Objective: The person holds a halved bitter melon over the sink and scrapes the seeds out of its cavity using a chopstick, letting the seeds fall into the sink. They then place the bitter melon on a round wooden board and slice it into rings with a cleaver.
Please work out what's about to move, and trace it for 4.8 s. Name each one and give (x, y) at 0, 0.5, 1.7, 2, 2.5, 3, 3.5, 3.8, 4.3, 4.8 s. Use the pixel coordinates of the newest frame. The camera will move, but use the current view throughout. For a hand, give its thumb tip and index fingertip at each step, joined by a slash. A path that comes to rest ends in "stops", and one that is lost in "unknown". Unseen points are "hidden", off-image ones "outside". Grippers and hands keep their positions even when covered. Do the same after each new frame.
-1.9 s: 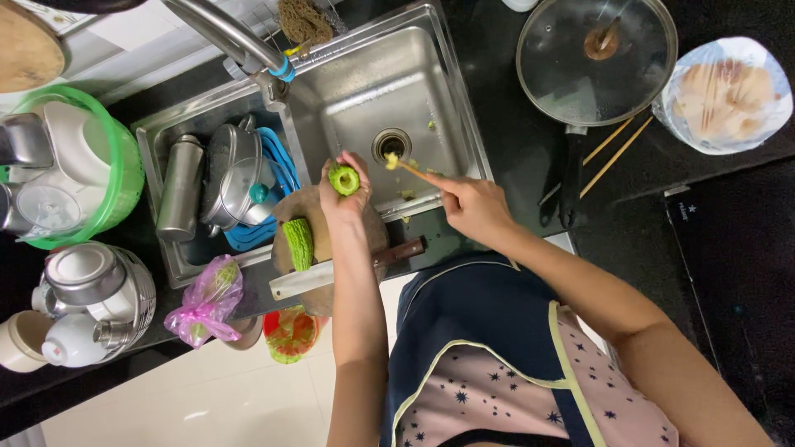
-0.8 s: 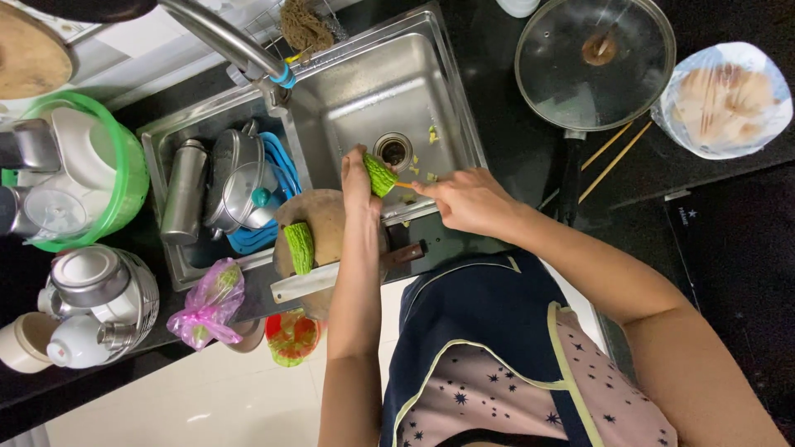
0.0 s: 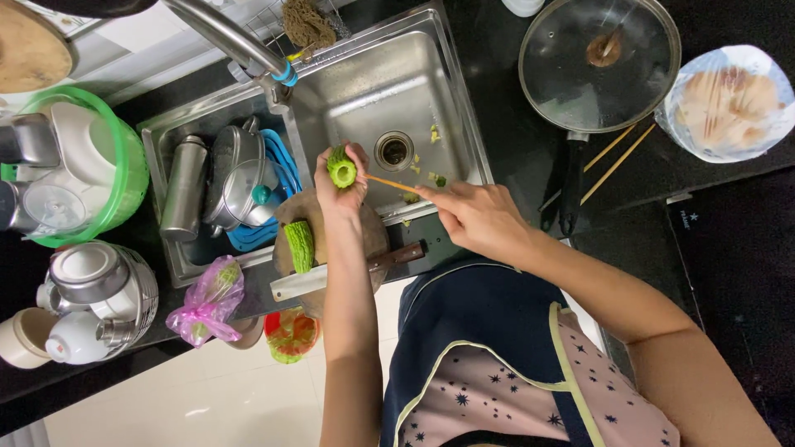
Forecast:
green bitter melon half: (342, 169) (387, 181) (363, 168) (355, 172) (367, 176) (378, 176) (386, 173) (371, 175) (384, 180) (364, 183)
wooden chopstick: (425, 192) (410, 192) (453, 186) (443, 195) (434, 202) (440, 199) (432, 195) (435, 202) (428, 204) (424, 207)
left hand: (329, 147)/(342, 144) (365, 154)/(370, 150) (343, 164)/(356, 161) (336, 161)/(358, 162) (356, 156)/(367, 165) (370, 156)/(369, 160) (367, 141)/(371, 147) (355, 148)/(359, 158) (367, 151)/(369, 153) (344, 159)/(350, 161)
right hand: (442, 210)/(417, 189) (435, 218)/(410, 183) (471, 206)/(455, 184) (462, 214)/(445, 191) (462, 227)/(436, 197) (446, 210)/(430, 195) (458, 226)/(431, 191) (458, 222)/(431, 195) (459, 231)/(428, 199) (453, 229)/(425, 200)

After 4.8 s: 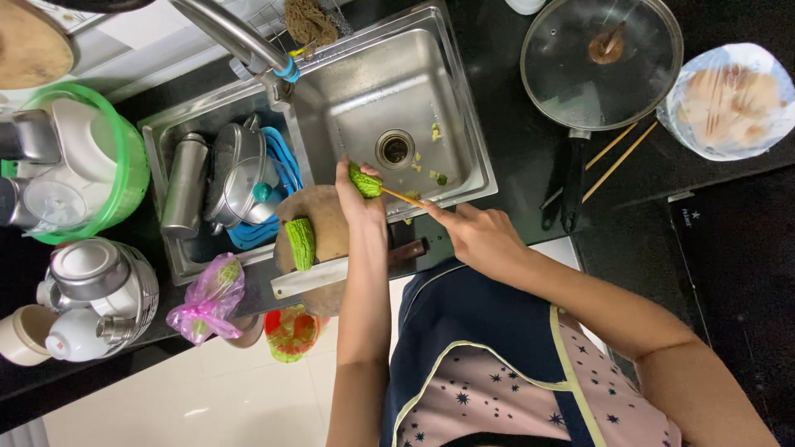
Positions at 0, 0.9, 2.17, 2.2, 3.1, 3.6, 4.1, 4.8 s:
green bitter melon half: (365, 183) (394, 176) (377, 187) (386, 188) (365, 177) (357, 177) (384, 170) (373, 172)
wooden chopstick: (426, 207) (423, 196) (413, 200) (419, 205) (420, 205) (423, 194) (442, 190) (485, 141)
left hand: (345, 158)/(352, 161) (363, 154)/(373, 144) (350, 180)/(359, 168) (351, 180)/(361, 168) (360, 153)/(346, 160) (338, 147)/(341, 154) (350, 148)/(372, 149) (376, 161)/(389, 160)
right hand: (455, 229)/(427, 200) (458, 226)/(427, 192) (439, 229)/(422, 196) (438, 227)/(420, 194) (451, 225)/(451, 229) (453, 223)/(423, 189) (463, 204)/(444, 201) (521, 148)/(482, 137)

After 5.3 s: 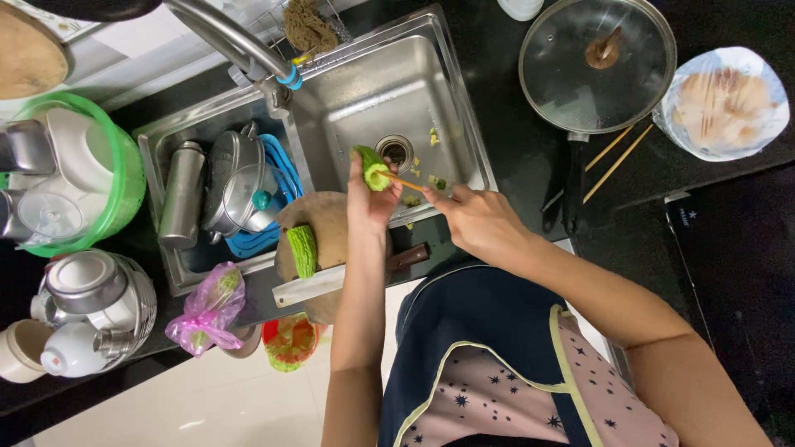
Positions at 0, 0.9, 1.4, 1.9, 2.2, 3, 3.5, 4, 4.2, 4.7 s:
green bitter melon half: (371, 168) (376, 140) (350, 155) (375, 164) (388, 165) (367, 164) (377, 171) (388, 167) (378, 164) (338, 161)
wooden chopstick: (427, 191) (447, 176) (435, 194) (420, 188) (417, 188) (428, 195) (426, 191) (428, 187) (429, 187) (432, 194)
left hand: (353, 154)/(379, 157) (394, 142)/(372, 120) (330, 146)/(345, 141) (372, 159)/(351, 137) (379, 159)/(366, 141) (347, 155)/(347, 139) (370, 159)/(360, 137) (383, 157)/(370, 135) (379, 158)/(361, 132) (317, 152)/(324, 145)
right hand: (456, 220)/(427, 188) (463, 191)/(442, 171) (452, 209)/(434, 186) (441, 218)/(425, 187) (426, 197)/(414, 183) (446, 222)/(428, 187) (448, 220)/(426, 187) (447, 212)/(421, 181) (453, 210)/(429, 183) (447, 208)/(429, 189)

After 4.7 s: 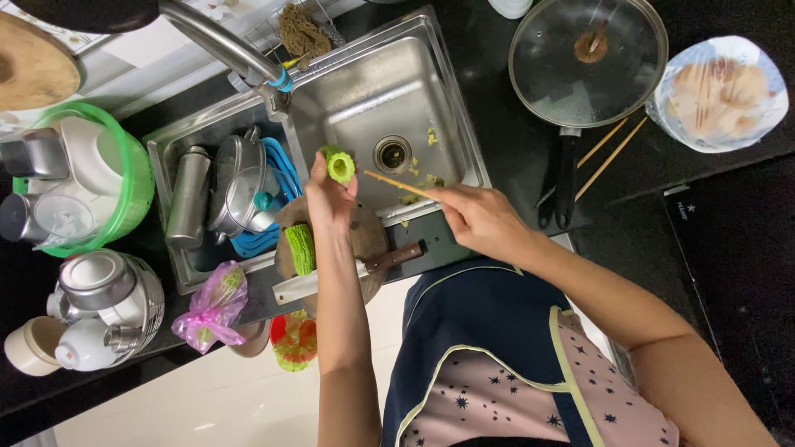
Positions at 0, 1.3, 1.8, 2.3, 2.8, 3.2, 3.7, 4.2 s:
green bitter melon half: (338, 164) (348, 170) (375, 177) (370, 180) (331, 174) (355, 175) (358, 172) (345, 165)
wooden chopstick: (430, 195) (424, 196) (415, 193) (421, 196) (438, 194) (413, 200) (420, 199) (428, 192)
left hand: (316, 156)/(323, 149) (326, 166)/(331, 156) (369, 168)/(351, 148) (364, 172)/(345, 143) (310, 167)/(323, 150) (336, 167)/(334, 151) (354, 171)/(333, 154) (354, 171)/(316, 155)
right hand: (445, 208)/(426, 190) (442, 212)/(420, 191) (437, 216)/(410, 183) (434, 204)/(414, 198) (457, 209)/(436, 192) (433, 216)/(412, 193) (441, 211)/(419, 194) (447, 204)/(428, 183)

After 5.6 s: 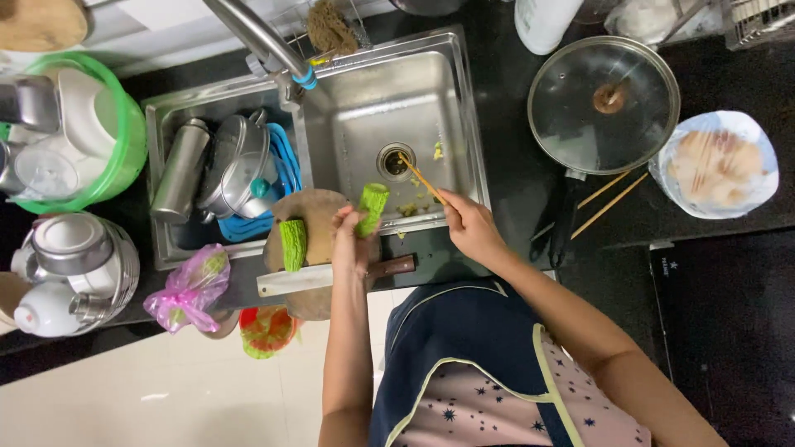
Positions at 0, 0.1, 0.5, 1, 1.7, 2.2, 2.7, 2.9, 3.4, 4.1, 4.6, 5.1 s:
green bitter melon half: (370, 210) (379, 219) (411, 235) (377, 216) (308, 246) (275, 268) (293, 263) (334, 261) (314, 264) (291, 297) (307, 283) (311, 279)
green bitter melon half: (292, 243) (292, 243) (292, 243) (292, 243) (292, 243) (292, 243) (292, 243) (292, 243) (292, 243) (307, 218) (307, 210) (307, 210)
wooden chopstick: (439, 196) (433, 204) (426, 205) (492, 192) (502, 169) (500, 190) stops
cleaver with wooden handle: (316, 276) (316, 276) (316, 276) (316, 276) (316, 276) (306, 256) (329, 243) (322, 224) (321, 232) (327, 219) (306, 254) (293, 274)
left hand: (355, 212)/(348, 209) (365, 222)/(357, 207) (411, 209)/(419, 204) (365, 200)/(383, 205) (286, 240)/(304, 237) (253, 267)/(262, 260) (276, 268)/(276, 261) (331, 267)/(315, 257) (308, 262)/(269, 254) (324, 235)/(306, 203) (313, 290)/(284, 280) (313, 278)/(287, 277)
right hand: (447, 208)/(441, 188) (437, 212)/(430, 195) (438, 219)/(428, 204) (486, 213)/(494, 183) (467, 199)/(469, 165) (394, 255)/(374, 235) (386, 276)/(393, 270) (382, 266)/(390, 270) (388, 268)/(398, 268) (397, 256)/(403, 254) (374, 261)/(354, 236) (364, 278)/(352, 262)

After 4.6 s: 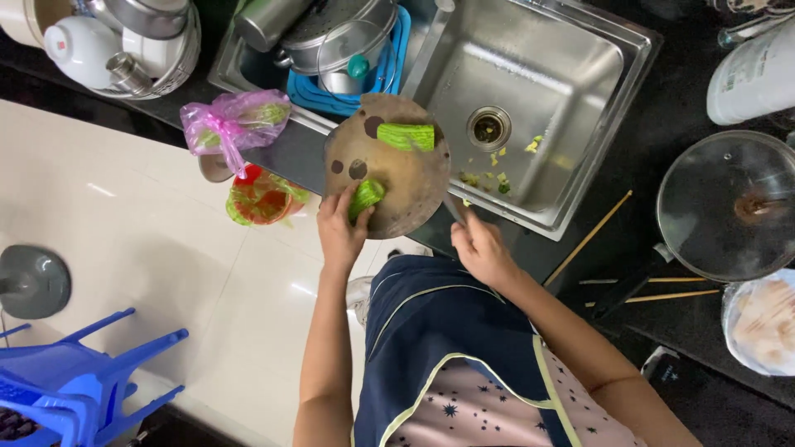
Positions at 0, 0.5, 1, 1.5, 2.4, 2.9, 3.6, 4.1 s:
cleaver with wooden handle: (441, 189) (403, 197) (405, 196) (393, 195) (375, 179) (377, 183) (384, 187) (398, 196)
left hand: (375, 212)/(356, 185) (384, 202)/(361, 185) (370, 196)/(357, 173) (368, 205)/(354, 176) stops
right hand: (457, 226)/(456, 191) (435, 235)/(431, 212) (438, 241)/(431, 214) (441, 246)/(424, 210) (413, 226)/(407, 210) (413, 223)/(407, 210) (418, 228)/(413, 216) (437, 237)/(432, 222)

